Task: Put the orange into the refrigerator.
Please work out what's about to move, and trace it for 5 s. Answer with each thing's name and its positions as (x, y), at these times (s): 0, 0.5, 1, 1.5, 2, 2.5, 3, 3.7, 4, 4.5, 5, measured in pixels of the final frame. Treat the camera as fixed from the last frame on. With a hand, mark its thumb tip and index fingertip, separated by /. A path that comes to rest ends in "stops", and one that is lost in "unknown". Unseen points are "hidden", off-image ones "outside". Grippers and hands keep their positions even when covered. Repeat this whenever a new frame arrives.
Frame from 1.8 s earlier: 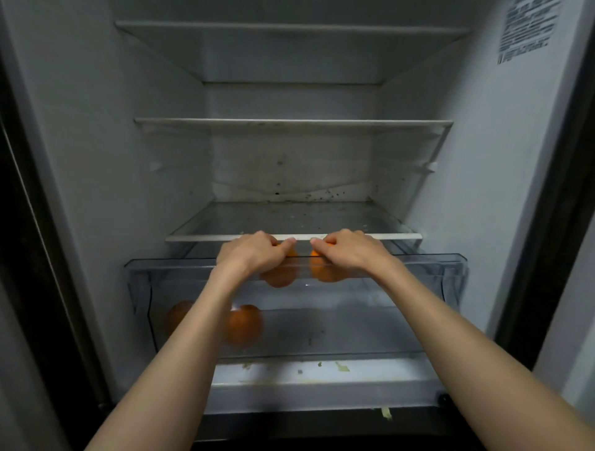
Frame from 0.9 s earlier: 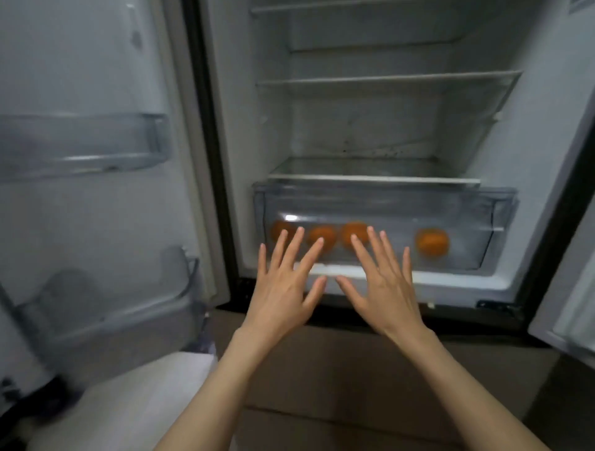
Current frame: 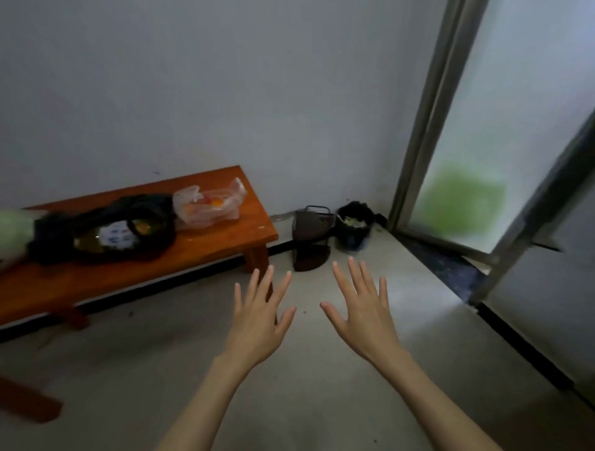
orange: hidden (190, 214) (190, 214) (187, 214) (184, 215) (179, 179) (158, 168) (235, 162) (319, 207) outside hidden
orange: (216, 202) (216, 202) (216, 202) (208, 203) (209, 206) (204, 180) (211, 178) (269, 176) (351, 231) outside hidden
translucent plastic bag with red print: (209, 205) (209, 205) (209, 205) (204, 209) (202, 210) (183, 179) (183, 179) (183, 179) hidden hidden hidden
left hand: (293, 302)/(287, 266) (204, 216)/(196, 200) (197, 179)/(203, 179) (187, 208)/(192, 198) (184, 216)/(186, 200) (178, 171)/(173, 176) (152, 158)/(163, 169) (231, 146)/(245, 164) (320, 195)/(330, 209) outside unknown
right hand: (325, 302)/(335, 259) (233, 215)/(236, 188) (206, 177)/(205, 178) (214, 210)/(211, 203) (208, 211)/(210, 197) (195, 182)/(207, 175) (201, 178)/(214, 175) (260, 178)/(281, 170) (342, 235)/(378, 226) outside unknown

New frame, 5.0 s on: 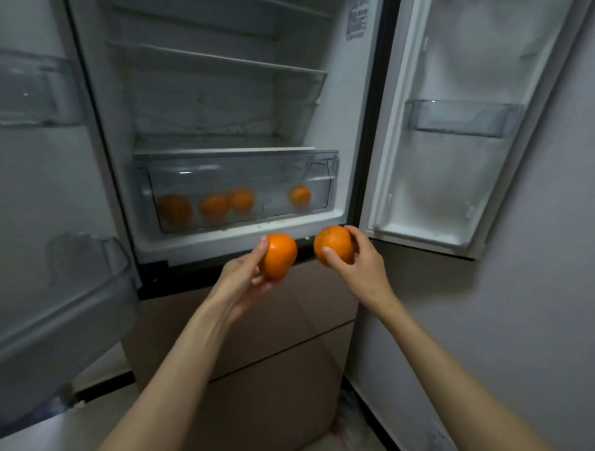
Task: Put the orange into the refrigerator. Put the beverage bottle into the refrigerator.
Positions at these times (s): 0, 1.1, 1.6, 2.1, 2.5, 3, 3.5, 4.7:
orange: (277, 255) (265, 156) (270, 166) (270, 166) (270, 166) hidden hidden hidden
orange: (334, 245) (292, 153) (289, 164) (289, 164) (289, 164) hidden hidden hidden
clear plastic crisper drawer: (242, 189) (242, 189) (253, 186) (247, 183) (242, 178) (252, 177) (252, 177) hidden
left hand: (268, 238)/(271, 253) (270, 151)/(250, 163) (261, 138)/(253, 153) (238, 152)/(229, 147) (234, 161)/(222, 143) (241, 195)/(224, 175) (209, 314)/(180, 289) unknown
right hand: (322, 248)/(341, 223) (273, 152)/(280, 156) (286, 140)/(285, 157) (274, 158)/(274, 147) (267, 164)/(268, 148) (256, 192)/(256, 167) (230, 291)/(222, 254) unknown

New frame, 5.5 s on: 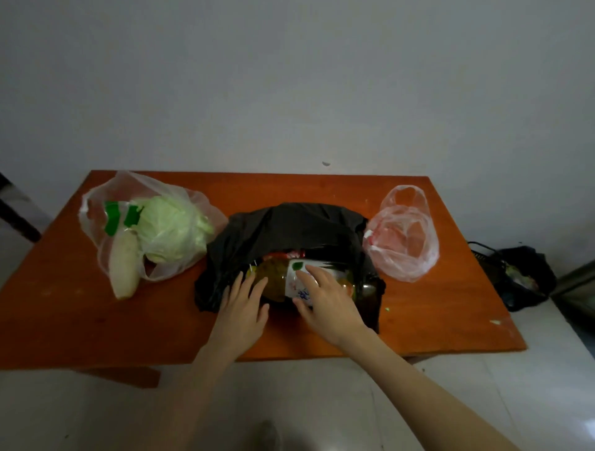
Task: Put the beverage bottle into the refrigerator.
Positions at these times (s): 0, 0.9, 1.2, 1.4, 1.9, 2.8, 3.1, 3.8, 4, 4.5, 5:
large orange juice bottle: (307, 282) (311, 289) (322, 275) (328, 250) (360, 262) (322, 249) (345, 216) outside hidden hidden hidden
left hand: (268, 299)/(265, 272) (268, 287)/(253, 271) (288, 268)/(269, 237) (323, 234)/(313, 200) (382, 256)/(360, 213) (324, 246)/(313, 205) (352, 186)/(348, 158) unknown
right hand: (293, 295)/(296, 266) (272, 306)/(277, 262) (284, 288)/(303, 245) (303, 262)/(334, 221) (352, 282)/(374, 231) (309, 262)/(338, 236) (330, 233)/(352, 214) unknown

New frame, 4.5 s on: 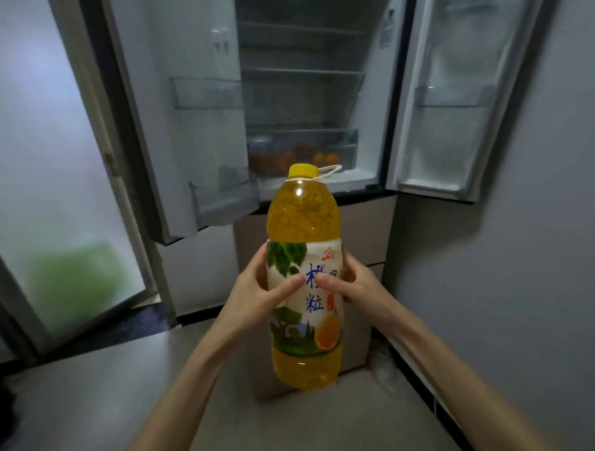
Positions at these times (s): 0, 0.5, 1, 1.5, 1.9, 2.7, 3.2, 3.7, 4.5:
large orange juice bottle: (305, 281) (356, 150) (360, 64) (348, 26) (326, 37) (316, 49) (306, 53) (302, 56) (324, 53)
left hand: (308, 276)/(294, 242) (356, 167)/(344, 129) (360, 81)/(349, 44) (343, 49)/(336, 3) (323, 59)/(318, 17) (306, 64)/(305, 34) (301, 55)/(296, 39) (297, 58)/(292, 45) (313, 72)/(312, 45)
right hand: (315, 280)/(315, 246) (359, 169)/(364, 138) (357, 87)/(366, 55) (342, 48)/(356, 18) (318, 58)/(332, 30) (324, 48)/(322, 31) (308, 50)/(310, 34) (302, 55)/(304, 48) (317, 81)/(325, 51)

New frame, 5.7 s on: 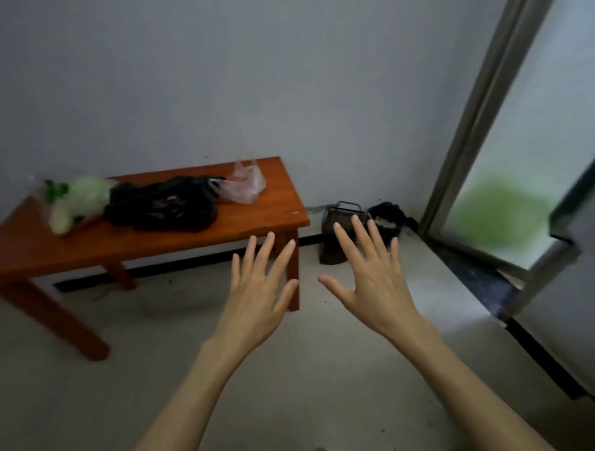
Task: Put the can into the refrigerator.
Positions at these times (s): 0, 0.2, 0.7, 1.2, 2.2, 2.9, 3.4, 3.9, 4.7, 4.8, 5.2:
black plastic bag: (165, 203) (165, 203) (165, 203) (165, 203) (175, 196) (178, 195) (176, 192) (168, 186) stops
left hand: (300, 276)/(289, 236) (228, 238)/(218, 204) (168, 204)/(160, 186) (151, 190)/(153, 185) (170, 188)/(167, 178) (168, 180)/(173, 177) (169, 179)/(172, 179) (158, 186)/(163, 186) (163, 196)/(163, 186) stops
right hand: (318, 275)/(336, 220) (249, 238)/(261, 192) (187, 189)/(190, 159) (163, 182)/(168, 170) (200, 186)/(206, 179) (202, 182)/(208, 181) (199, 176)/(205, 173) (187, 181)/(197, 187) (169, 199)/(173, 193) (169, 204)/(177, 194) (163, 199)/(174, 190)

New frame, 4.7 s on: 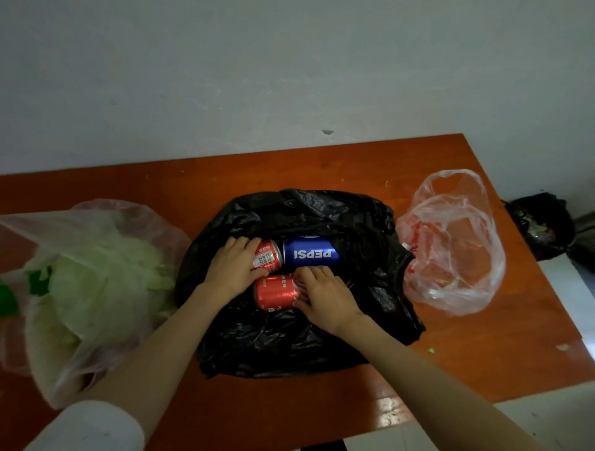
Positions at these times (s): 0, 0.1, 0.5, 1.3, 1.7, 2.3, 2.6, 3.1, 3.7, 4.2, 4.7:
red Coca-Cola can: (260, 257) (261, 260) (262, 266) outside hidden hidden hidden hidden hidden hidden hidden
red Coca-Cola can: (282, 292) (283, 297) (287, 302) outside hidden hidden hidden hidden hidden hidden hidden
left hand: (269, 269)/(259, 232) (269, 274)/(258, 236) (273, 280)/(261, 243) outside unknown
right hand: (293, 299)/(295, 270) (294, 311)/(300, 271) (293, 321)/(302, 274) outside unknown

